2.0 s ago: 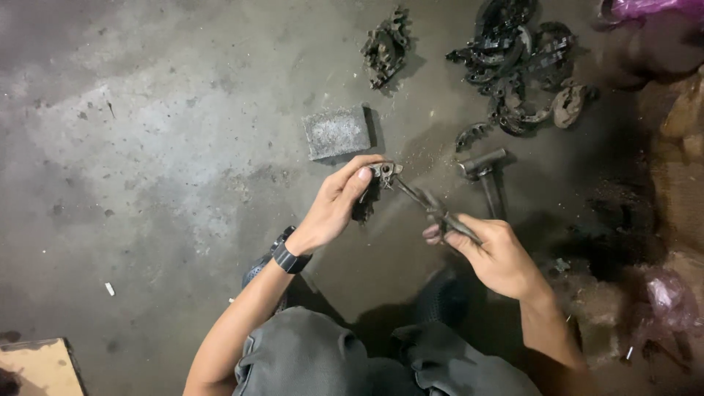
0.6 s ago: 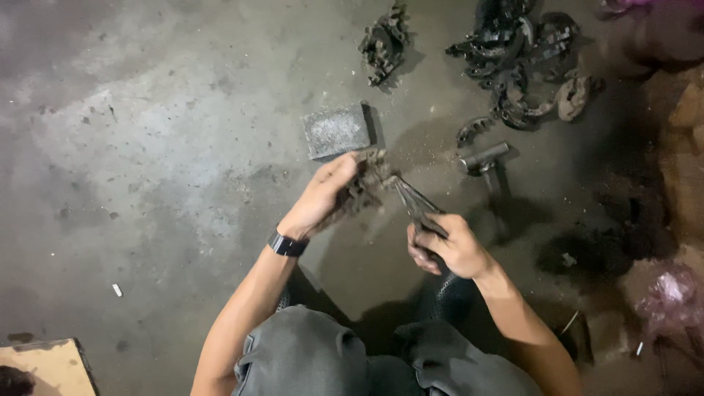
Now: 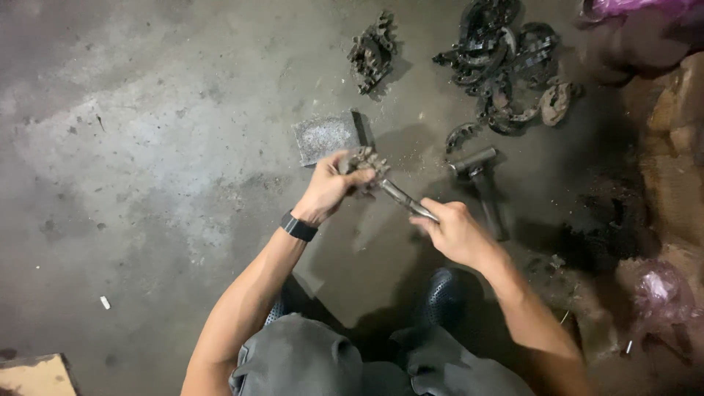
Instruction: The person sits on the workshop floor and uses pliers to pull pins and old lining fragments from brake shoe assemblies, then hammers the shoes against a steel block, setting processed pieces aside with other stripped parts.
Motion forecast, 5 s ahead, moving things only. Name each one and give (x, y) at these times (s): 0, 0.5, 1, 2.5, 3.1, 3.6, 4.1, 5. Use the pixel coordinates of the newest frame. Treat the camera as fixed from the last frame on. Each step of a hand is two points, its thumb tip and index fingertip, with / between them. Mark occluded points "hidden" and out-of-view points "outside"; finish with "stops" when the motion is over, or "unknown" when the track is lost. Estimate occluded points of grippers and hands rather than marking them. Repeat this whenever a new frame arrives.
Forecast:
needle-nose pliers: (405, 199) (418, 207) (473, 228) hidden (379, 225) (383, 216) stops
dark worn brake shoe assembly: (364, 169) (367, 170) (300, 97) (336, 48) stops
dusty tan brake shoe assembly: (556, 102) (556, 102) (556, 102) (556, 102) (556, 102) (556, 102) (552, 103) (444, 153)
left hand: (373, 177)/(374, 163) (376, 174)/(374, 159) (308, 97)/(295, 88) (317, 156)/(322, 145) (372, 186)/(377, 172) (369, 195)/(374, 186) (355, 194)/(360, 188) (409, 196)/(421, 121)
right hand: (416, 218)/(417, 221) (436, 233)/(440, 234) (469, 253)/(464, 252) outside (376, 237)/(386, 220) (554, 129)/(560, 125) (556, 108)/(567, 105) (513, 140)/(499, 117)

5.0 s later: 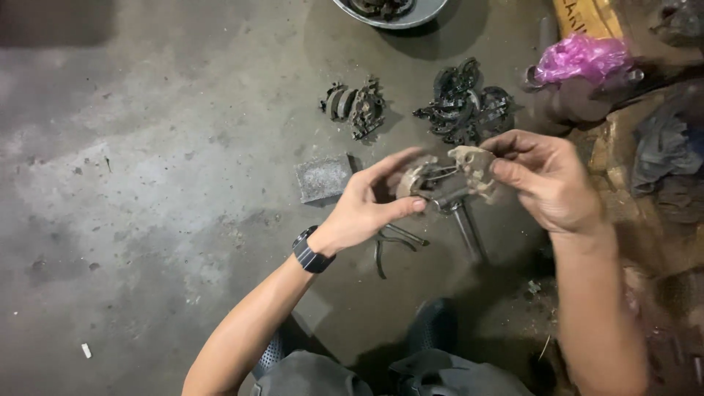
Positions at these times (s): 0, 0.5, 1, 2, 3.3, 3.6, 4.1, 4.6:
needle-nose pliers: (382, 242) (382, 242) (382, 242) (382, 242) (407, 248) (401, 253) (406, 252) (396, 255)
dusty tan brake shoe assembly: (449, 176) (380, 181) (371, 186) (361, 215) (336, 216) (341, 201) (355, 201) (356, 213)
left hand: (423, 209)/(427, 154) (344, 177)/(380, 170) (361, 195)/(374, 164) (357, 216)/(380, 195) (342, 226)/(349, 197) (353, 219)/(348, 184) (355, 228)/(351, 173) (363, 235)/(361, 184)
right hand: (496, 168)/(484, 152) (378, 200)/(392, 186) (385, 196)/(391, 187) (416, 216)/(419, 208) (401, 260)/(397, 252) (400, 267)/(398, 268) (413, 270)/(389, 259) (404, 275)/(374, 269)

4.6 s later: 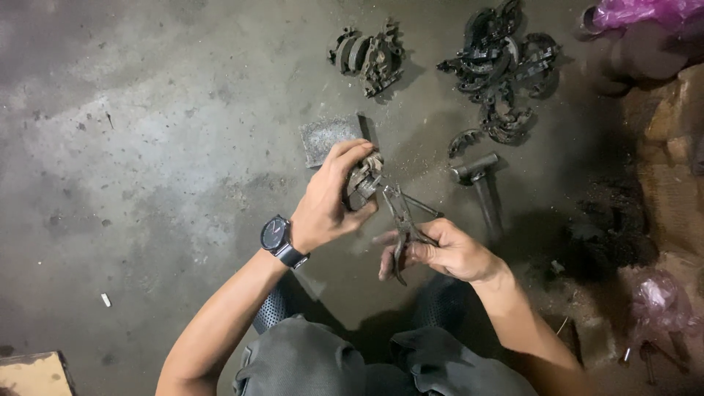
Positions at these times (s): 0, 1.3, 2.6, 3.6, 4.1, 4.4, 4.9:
needle-nose pliers: (405, 228) (428, 213) (418, 212) (432, 200) (443, 212) (424, 225) (427, 216)
dusty tan brake shoe assembly: (363, 179) (371, 170) (373, 174) (408, 176) (373, 164) (369, 170) (378, 178)
left hand: (371, 204)/(369, 146) (375, 198)/(377, 137) (382, 198)/(388, 147) (381, 208)/(409, 170) (378, 196)/(382, 130) (381, 194)/(381, 140) (389, 203)/(396, 153)
right hand: (413, 250)/(382, 240) (423, 238)/(410, 231) (421, 240)/(413, 224) (462, 226)/(463, 217) (442, 239)/(425, 225) (420, 248)/(406, 235) (420, 239)/(409, 232)

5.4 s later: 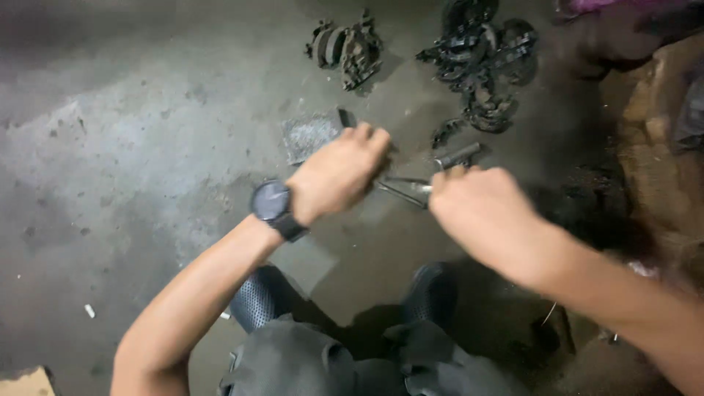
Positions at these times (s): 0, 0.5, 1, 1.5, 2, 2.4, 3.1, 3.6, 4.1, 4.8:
needle-nose pliers: (419, 187) (427, 210) (410, 200) (419, 208) (418, 194) (413, 190) (401, 186) (404, 185) (410, 190) (392, 189)
dusty tan brake shoe assembly: (381, 165) (359, 158) (359, 166) (360, 174) (361, 164) (365, 161) (365, 173) (359, 165) (350, 156) (351, 162)
left hand: (367, 177)/(377, 149) (363, 188)/(367, 123) (370, 190)/(373, 140) (365, 198)/(378, 151) (374, 193)/(360, 131) (355, 183)/(357, 130) (364, 181)/(387, 152) (362, 174)/(383, 149) (349, 166)/(354, 134) (350, 171)/(356, 141)
right hand: (459, 202)/(462, 192) (428, 230)/(410, 219) (411, 227)/(406, 216) (427, 231)/(419, 243) (413, 218)/(401, 210) (404, 207)/(405, 201) (396, 201)/(401, 204) (396, 202)/(396, 216) (409, 205)/(396, 205) (395, 208)/(386, 212)

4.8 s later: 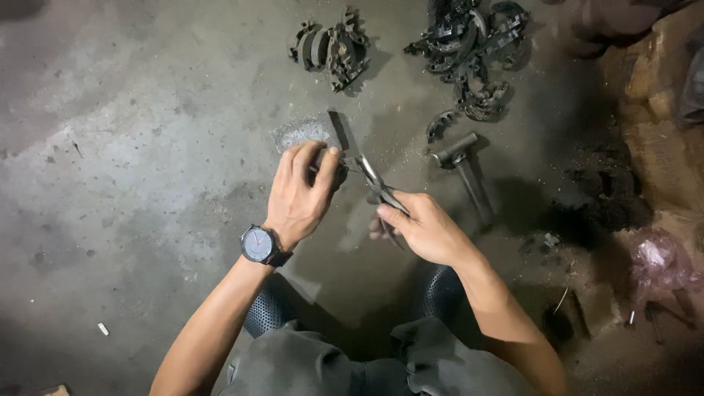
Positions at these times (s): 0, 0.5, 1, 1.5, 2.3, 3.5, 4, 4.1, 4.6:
needle-nose pliers: (380, 189) (393, 190) (391, 199) (365, 197) (395, 220) (375, 240) stops
dusty tan brake shoe assembly: (332, 167) (325, 161) (333, 173) (347, 179) (371, 184) (339, 184) (324, 164) (325, 162) (331, 165)
single tan brake shoe: hidden hidden hidden hidden hidden hidden (387, 100) (378, 84) (375, 48)
left hand: (334, 176)/(334, 146) (334, 177)/(326, 134) (326, 174)/(346, 140) (336, 191)/(359, 148) (370, 197)/(374, 162) (337, 180)/(344, 162) (322, 160)/(324, 149) (329, 159)/(330, 146) (333, 159)/(327, 148)
right hand: (381, 208)/(375, 213) (393, 204)/(392, 208) (392, 212)/(381, 205) (378, 217)/(358, 230) (399, 238)/(403, 259) (360, 188)/(353, 177) (389, 123)/(399, 104) (370, 136)/(372, 122) (353, 171)/(344, 163)

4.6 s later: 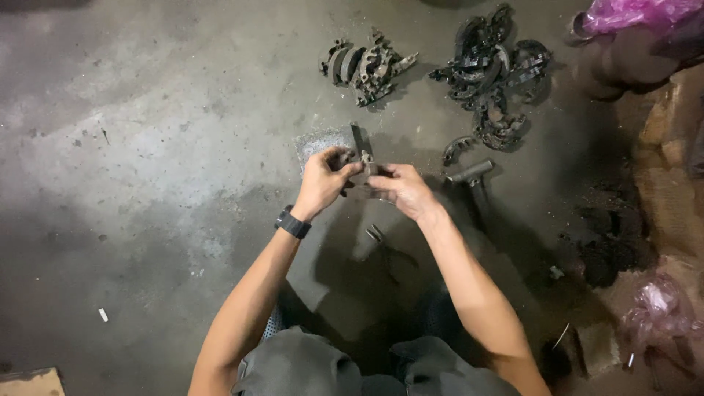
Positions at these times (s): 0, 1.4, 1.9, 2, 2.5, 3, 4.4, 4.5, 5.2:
dusty tan brake shoe assembly: (354, 172) (350, 154) (373, 133) hidden hidden hidden hidden hidden hidden
single tan brake shoe: (371, 176) (403, 98) stops
left hand: (357, 166)/(352, 155) (354, 156)/(350, 137) (393, 133)/(390, 123) (407, 152)/(403, 147) (392, 170)/(398, 147) (373, 183)/(370, 172) (462, 197)/(466, 182) (441, 187)/(440, 171) (366, 176)/(359, 164)
right hand: (375, 179)/(366, 171) (383, 184)/(386, 196) (427, 166)/(423, 174) (425, 168)/(421, 176) (457, 175)/(449, 182) outside (535, 357)/(550, 352) (536, 345)/(550, 342) (465, 205)/(479, 191)

